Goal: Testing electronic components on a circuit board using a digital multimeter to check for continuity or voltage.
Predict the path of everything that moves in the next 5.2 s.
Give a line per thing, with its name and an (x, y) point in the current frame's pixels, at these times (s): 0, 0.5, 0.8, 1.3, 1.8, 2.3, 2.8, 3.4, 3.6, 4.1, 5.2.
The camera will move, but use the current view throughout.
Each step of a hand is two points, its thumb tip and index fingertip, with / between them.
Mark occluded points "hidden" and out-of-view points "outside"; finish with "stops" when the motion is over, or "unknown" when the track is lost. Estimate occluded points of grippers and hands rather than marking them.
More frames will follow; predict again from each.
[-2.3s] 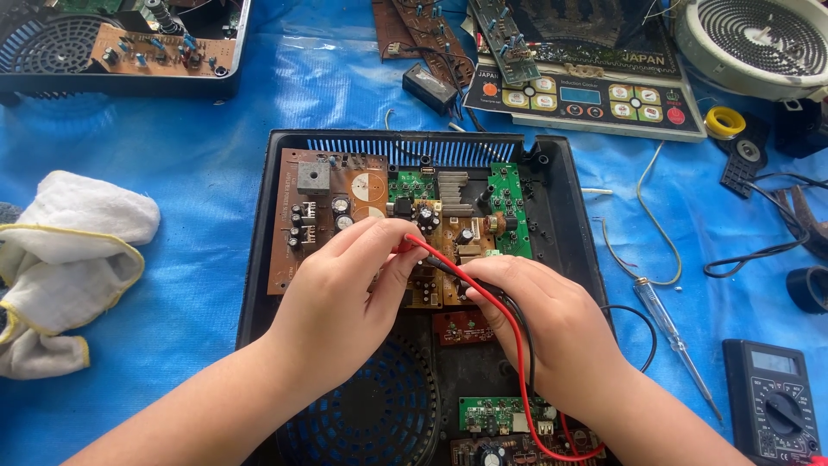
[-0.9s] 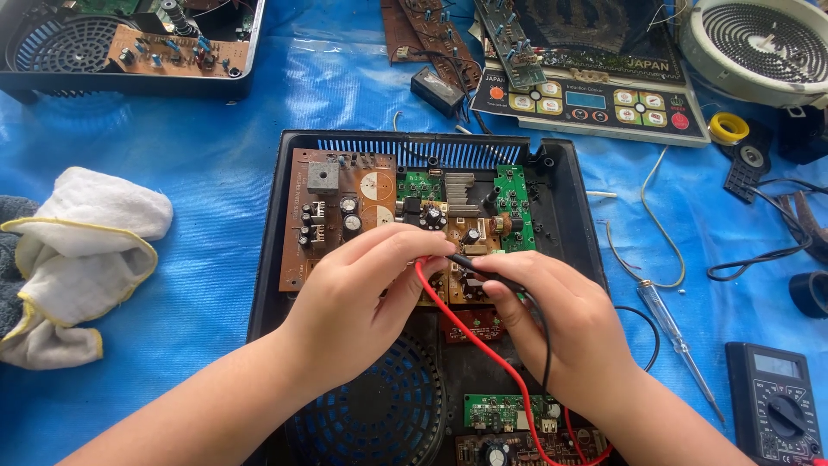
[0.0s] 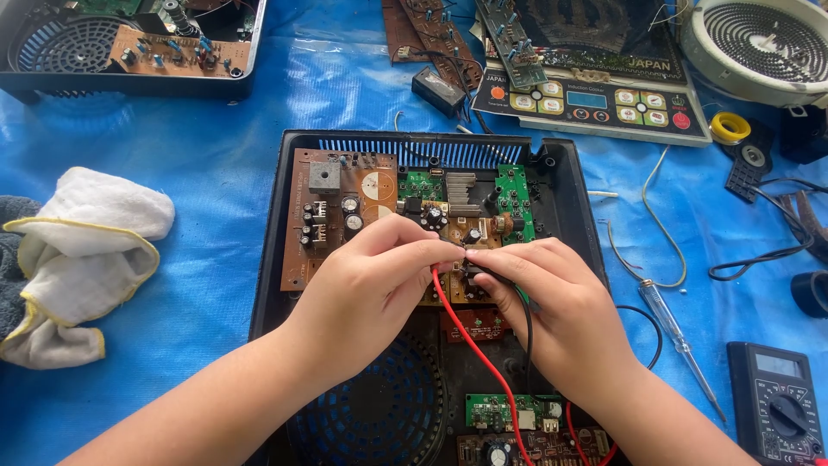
red multimeter probe with lead: (433, 269) (435, 270) (434, 270) (436, 270) (437, 272) (436, 270) (434, 267) (429, 259) (447, 244) stops
black multimeter probe with lead: (474, 268) (475, 266) (475, 266) (476, 250) (479, 246) (479, 246) (483, 248) (505, 229) (522, 235) (514, 242) (521, 236)
right hand: (479, 286)/(468, 252) (482, 285)/(467, 244) (480, 286)/(467, 249) (489, 274)/(473, 243) (494, 262)/(477, 238) (494, 265)/(477, 237) (493, 266)/(476, 237) (532, 242)/(516, 228) (556, 236)/(537, 236) (538, 232)/(521, 243) (547, 230)/(532, 239)

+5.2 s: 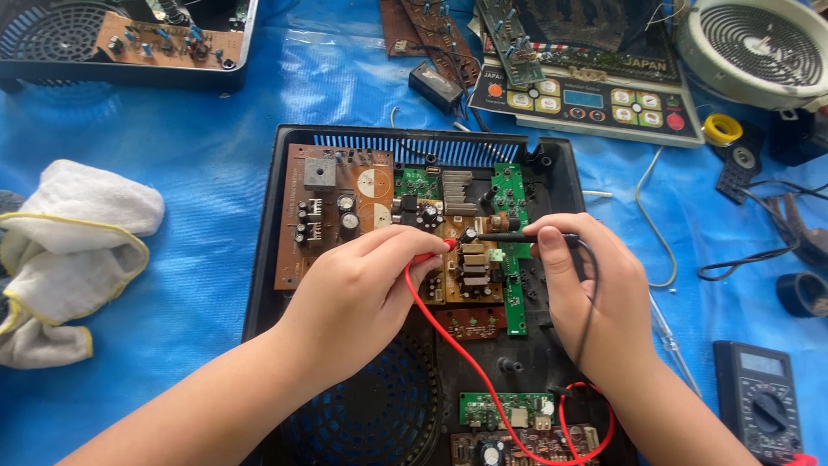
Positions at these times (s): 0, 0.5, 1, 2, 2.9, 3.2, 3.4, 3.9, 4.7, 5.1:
red multimeter probe with lead: (445, 246) (491, 207) (510, 209) (503, 192) (498, 192) (499, 192) (498, 192) (499, 192) (499, 144) (472, 155)
black multimeter probe with lead: (517, 237) (556, 203) (559, 199) (551, 199) (555, 197) (556, 196) (554, 197) (556, 198) (567, 185) (524, 157)
left hand: (431, 261)/(442, 250) (484, 232)/(504, 220) (503, 212)/(523, 201) (498, 197)/(514, 191) (498, 198)/(514, 189) (501, 197)/(514, 189) (501, 197)/(514, 188) (501, 198)/(514, 188) (498, 153)/(515, 139) (472, 157)/(483, 152)
right hand: (544, 231)/(528, 239) (591, 221)/(571, 212) (582, 201)/(567, 204) (574, 204)/(556, 208) (582, 200)/(562, 204) (581, 199)/(563, 205) (582, 202)/(562, 205) (579, 202)/(561, 206) (606, 203)/(584, 197) (577, 131)/(542, 155)

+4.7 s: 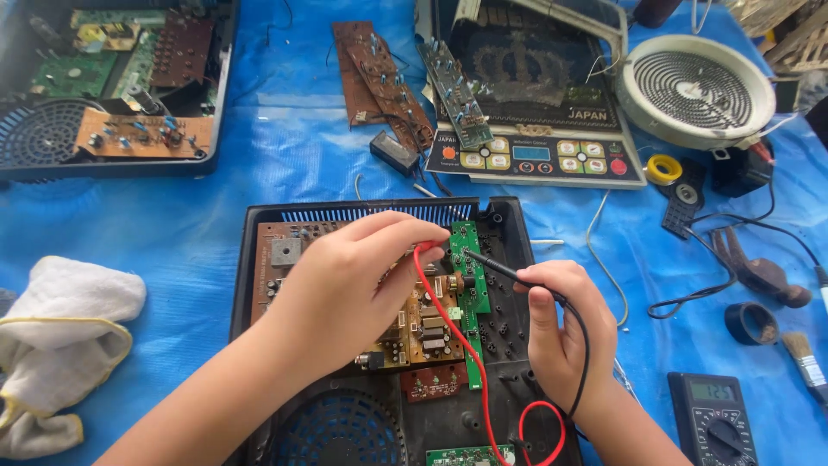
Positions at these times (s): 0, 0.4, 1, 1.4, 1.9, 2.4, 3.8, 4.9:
red multimeter probe with lead: (426, 246) (410, 242) (406, 249) (360, 252) (367, 252) (360, 254) (366, 256) (351, 256)
black multimeter probe with lead: (502, 269) (463, 236) (450, 250) (417, 253) (416, 253) (410, 254) (404, 257) (383, 258)
left hand: (425, 255)/(441, 240) (409, 247)/(422, 235) (403, 257)/(418, 244) (375, 260)/(380, 249) (374, 264)/(378, 248) (370, 263)/(375, 248) (367, 263)/(376, 251) (353, 253)/(359, 247)
right hand: (537, 292)/(521, 279) (509, 212)/(482, 231) (471, 236)/(462, 249) (429, 245)/(425, 251) (426, 250)/(420, 248) (424, 249)/(421, 250) (422, 251)/(420, 254) (402, 277)/(390, 256)

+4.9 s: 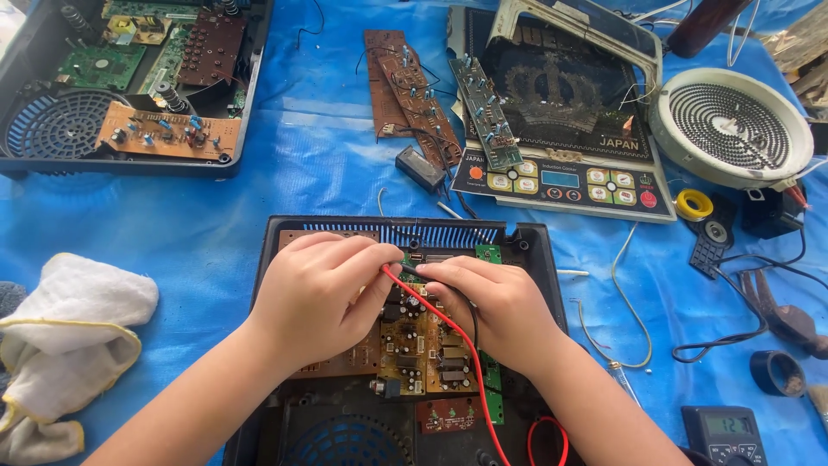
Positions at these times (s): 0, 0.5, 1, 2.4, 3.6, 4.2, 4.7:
black multimeter probe with lead: (415, 273) (412, 272) (414, 274) (421, 272) (441, 254) (432, 271) (428, 271)
left hand: (390, 266)/(395, 261) (385, 263)/(390, 263) (390, 267)/(394, 267) (393, 272)/(400, 273) (378, 280)/(411, 263) (394, 279)/(410, 268) (386, 272)/(397, 274)
right hand: (433, 293)/(421, 272) (433, 291)/(423, 275) (432, 292)/(425, 278) (442, 282)/(435, 274) (467, 260)/(457, 256) (451, 275)/(444, 271) (449, 275)/(445, 273)

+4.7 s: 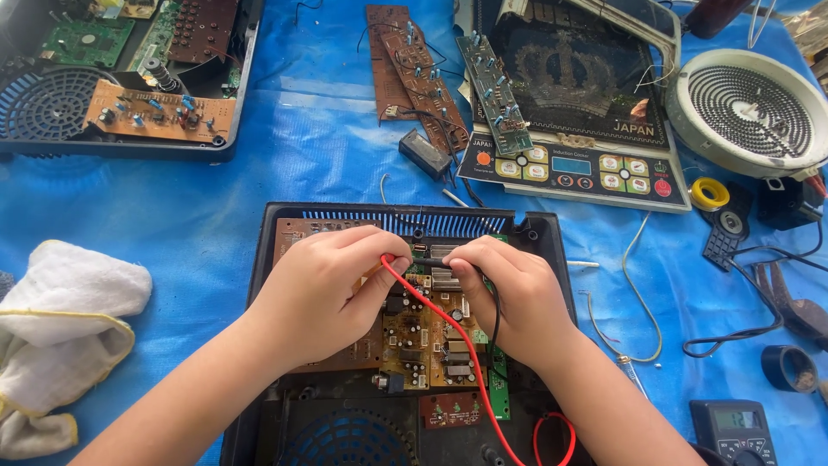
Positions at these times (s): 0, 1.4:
red multimeter probe with lead: (387, 260) (332, 240)
black multimeter probe with lead: (433, 263) (405, 218)
left hand: (390, 263)/(401, 266) (323, 246)/(362, 242)
right hand: (456, 268)/(452, 265) (401, 234)/(386, 212)

